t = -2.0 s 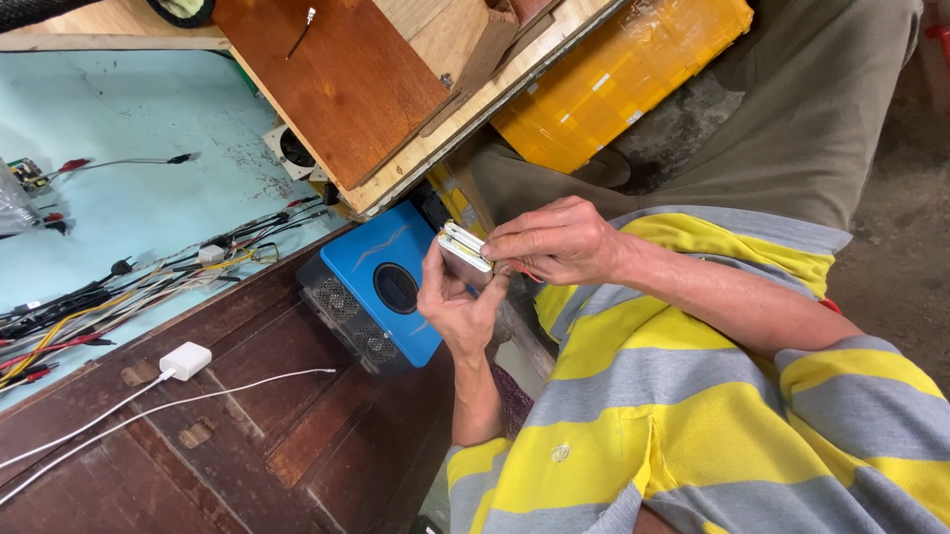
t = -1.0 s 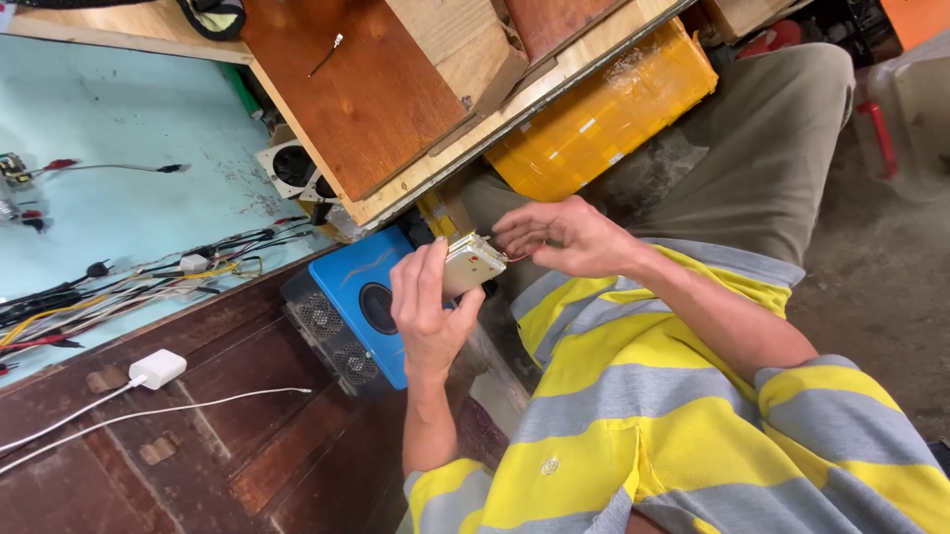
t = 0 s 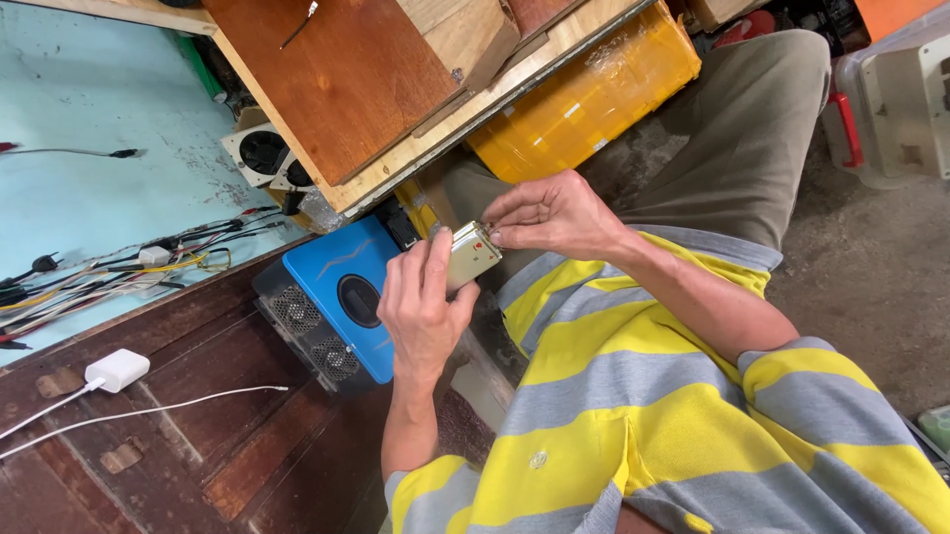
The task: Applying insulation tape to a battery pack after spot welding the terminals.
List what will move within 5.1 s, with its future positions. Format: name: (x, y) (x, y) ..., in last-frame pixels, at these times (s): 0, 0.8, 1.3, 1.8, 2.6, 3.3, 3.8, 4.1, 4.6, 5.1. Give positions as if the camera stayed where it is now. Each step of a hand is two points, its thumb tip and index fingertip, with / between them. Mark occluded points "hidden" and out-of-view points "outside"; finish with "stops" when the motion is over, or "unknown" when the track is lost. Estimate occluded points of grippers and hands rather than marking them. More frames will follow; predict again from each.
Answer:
silver pouch battery pack with red lead: (469, 255) (470, 260) (466, 272) (452, 280) (351, 267) (363, 260) (361, 257) (359, 265) (361, 266) (354, 247)
left hand: (460, 270)/(448, 233) (458, 271)/(450, 239) (467, 285)/(449, 237) (465, 304)/(442, 247) (373, 284)/(327, 241) (384, 279)/(341, 230) (384, 276)/(340, 228) (379, 279)/(334, 237) (385, 280)/(336, 241) (386, 251)/(327, 209)
right hand: (500, 241)/(484, 213) (491, 241)/(485, 234) (498, 245)/(482, 233) (480, 250)/(464, 231) (323, 32)/(325, 33) (316, 8)/(304, 10) (306, 42)/(331, 50) (350, 38)/(340, 32) (337, 10)/(329, 10) (354, 148)/(302, 115)

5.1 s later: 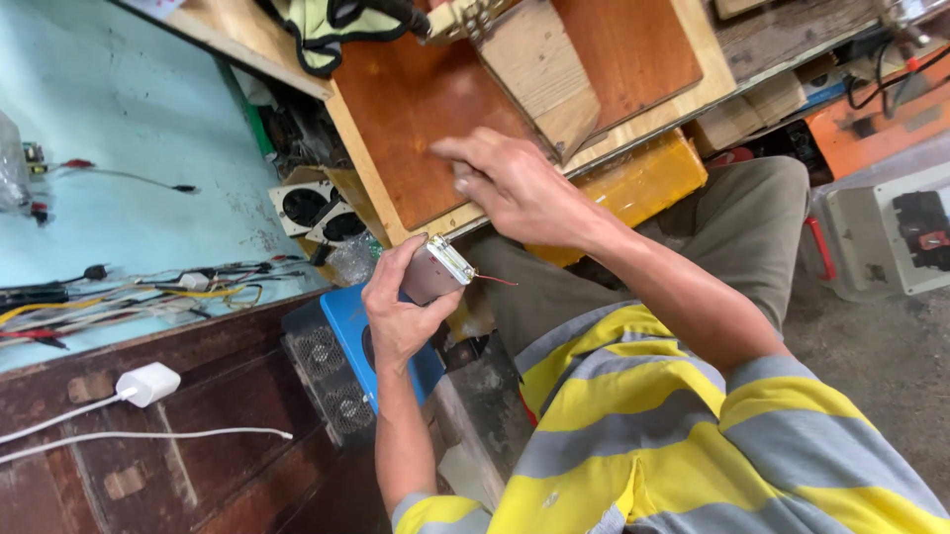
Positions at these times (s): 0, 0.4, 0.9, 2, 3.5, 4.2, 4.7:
silver pouch battery pack with red lead: (435, 271) (458, 210) (468, 158) (464, 126) (474, 112) stops
short black wire with metal tab: hidden (565, 57) (558, 59) (539, 22) outside (539, 49) (532, 41)
left hand: (459, 281)/(422, 234) (477, 229)/(452, 174) (483, 187)/(461, 121) (482, 156)/(458, 88) (487, 147)/(464, 72) stops
right hand: (467, 182)/(435, 151) (583, 25)/(575, 22) (613, 67)/(563, 39) (555, 21)/(555, 11) (542, 6)/outside (548, 49)/(542, 48) (530, 58)/(532, 26)

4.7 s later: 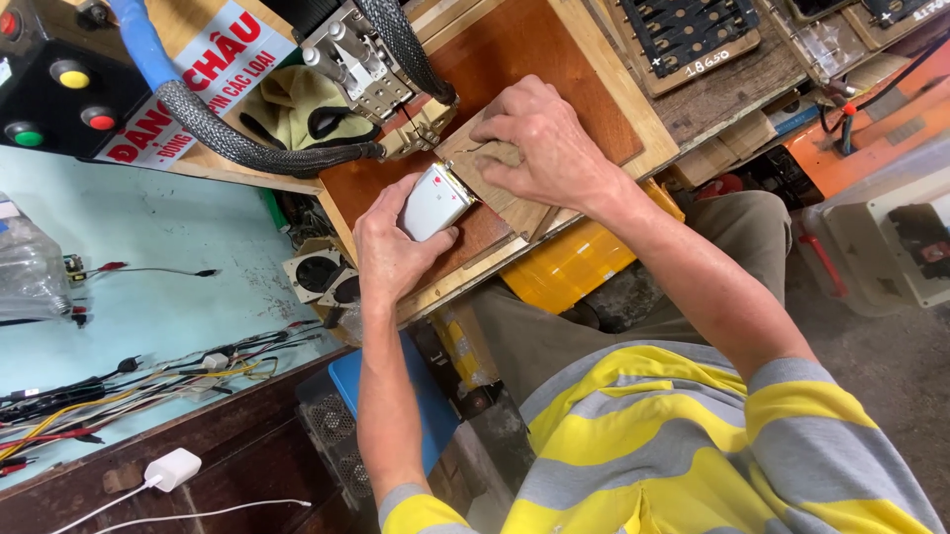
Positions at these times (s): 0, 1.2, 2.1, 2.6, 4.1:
short black wire with metal tab: (477, 147) hidden (445, 153) (456, 148) hidden
right hand: (478, 158)/(477, 130) (459, 151)/(481, 163) (462, 176)/(459, 156) (463, 174)/(457, 156) (466, 167)/(463, 148)

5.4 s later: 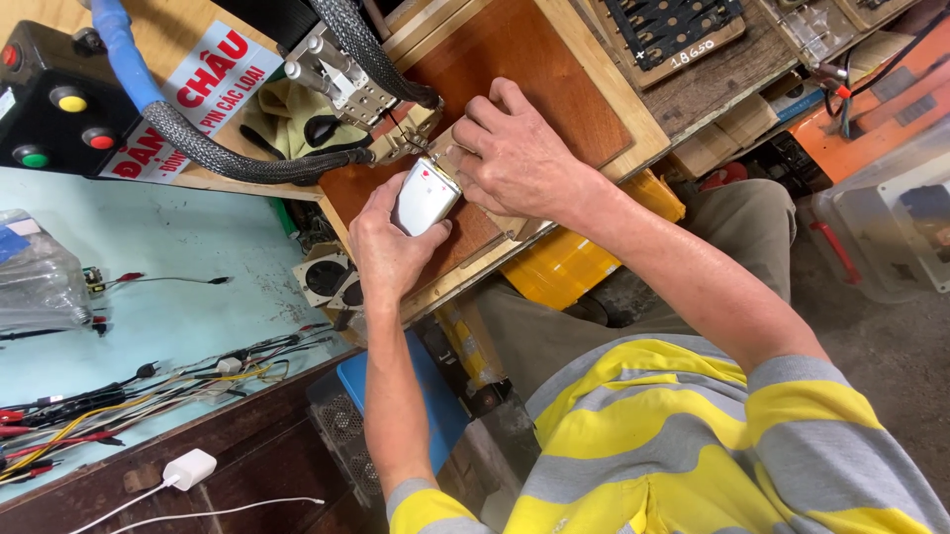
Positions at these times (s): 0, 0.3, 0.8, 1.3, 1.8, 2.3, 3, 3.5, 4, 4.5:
short black wire with metal tab: hidden hidden (459, 138) (448, 146) (441, 153) (433, 150) stops
right hand: (454, 184)/(465, 150) (457, 189)/(460, 150) (461, 172)/(454, 151) (458, 140)/(473, 133) (447, 148)/(463, 141) (437, 154)/(457, 140) (437, 156)/(457, 137) (439, 150)/(456, 134) stops

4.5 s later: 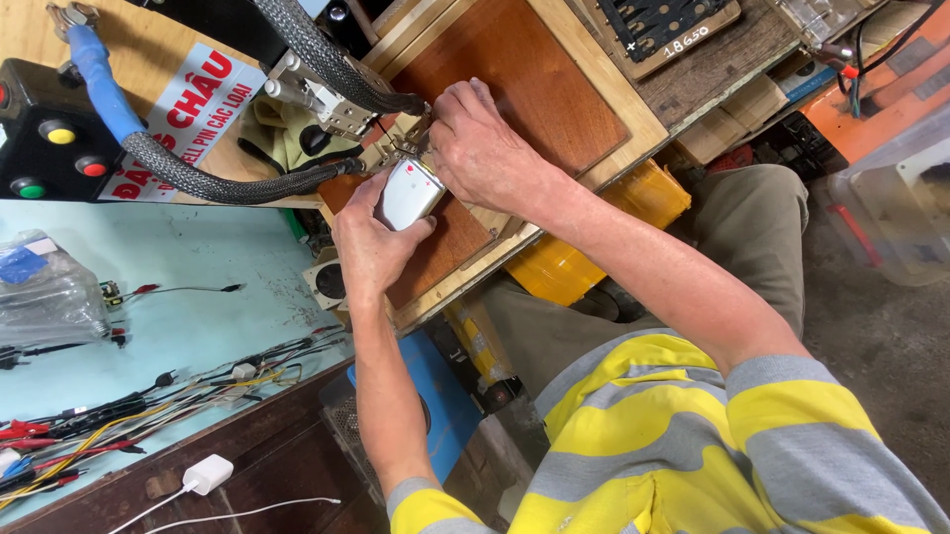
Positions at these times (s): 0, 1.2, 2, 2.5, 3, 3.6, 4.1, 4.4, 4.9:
short black wire with metal tab: (422, 150) (423, 151) (442, 147) (435, 152) (438, 154) hidden hidden hidden hidden
right hand: (435, 156)/(451, 142) (428, 168)/(453, 140) (459, 147)/(474, 152) (442, 148)/(464, 152) (449, 179)/(464, 158) (450, 182)/(455, 170) (451, 184)/(458, 170) (453, 191)/(457, 169) (455, 200)/(456, 168)

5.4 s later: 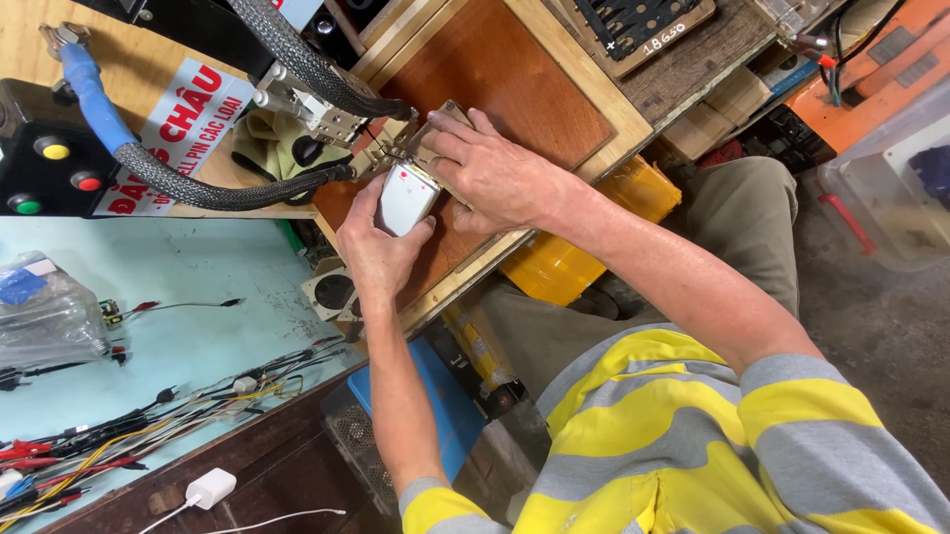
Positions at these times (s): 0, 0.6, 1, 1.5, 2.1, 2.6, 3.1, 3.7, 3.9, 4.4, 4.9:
right hand: (466, 212)/(439, 169) (460, 212)/(424, 163) (453, 212)/(426, 157) (453, 201)/(425, 166) (458, 204)/(426, 169) (467, 204)/(426, 169) (468, 206)/(427, 172) (444, 215)/(425, 176) (451, 194)/(428, 175) (437, 196)/(425, 181) (438, 185)/(428, 172)

